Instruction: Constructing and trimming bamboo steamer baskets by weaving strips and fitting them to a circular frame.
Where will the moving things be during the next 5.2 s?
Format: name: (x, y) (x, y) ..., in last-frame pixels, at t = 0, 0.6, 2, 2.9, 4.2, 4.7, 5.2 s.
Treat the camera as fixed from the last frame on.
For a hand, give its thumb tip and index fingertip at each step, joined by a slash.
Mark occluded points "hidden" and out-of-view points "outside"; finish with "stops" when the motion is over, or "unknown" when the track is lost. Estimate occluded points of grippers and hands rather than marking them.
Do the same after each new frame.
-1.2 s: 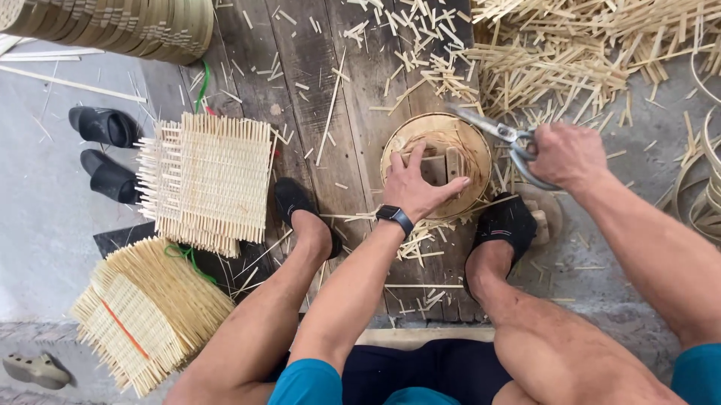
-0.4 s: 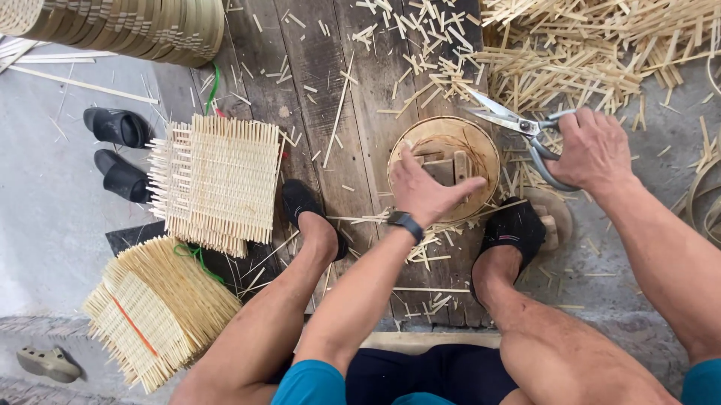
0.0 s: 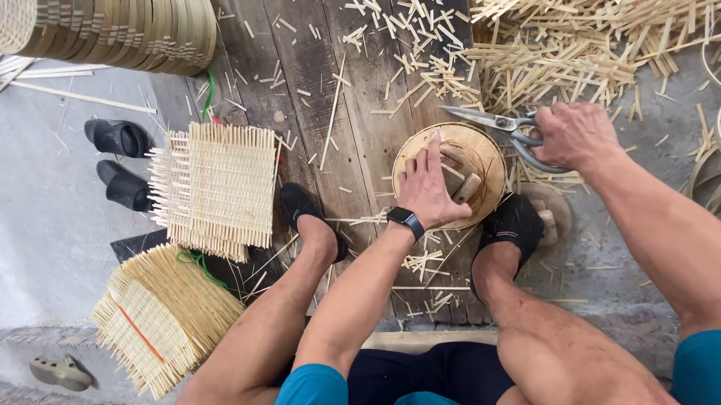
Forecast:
metal scissors: (507, 125) (555, 98) (585, 103) stops
round wooden mold with handle: (451, 175) (453, 175) (447, 178) (435, 179) (545, 170) (551, 178) (556, 184)
round woven bamboo tray: (449, 175) (451, 175) (448, 179) (417, 167) (414, 105) outside (15, 60)
left hand: (463, 210)/(432, 133) (460, 176)/(421, 125) (398, 167)/(395, 167) (396, 172)/(401, 163) (406, 165)/(413, 149) (59, 40)/(58, 33) (75, 38)/(69, 29)
right hand: (525, 150)/(553, 126) (560, 136)/(586, 128) (496, 175)/(500, 169) (439, 226)/(465, 139) (577, 185)/(562, 158) unknown

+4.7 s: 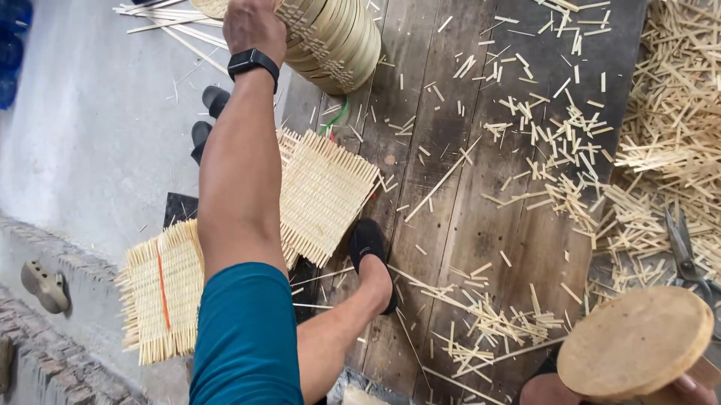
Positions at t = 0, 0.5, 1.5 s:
round wooden mold with handle: (624, 324) (616, 330) (531, 231)
left hand: (271, 12)/(274, 7) (279, 14)/(279, 7) (276, 209)/(258, 180)

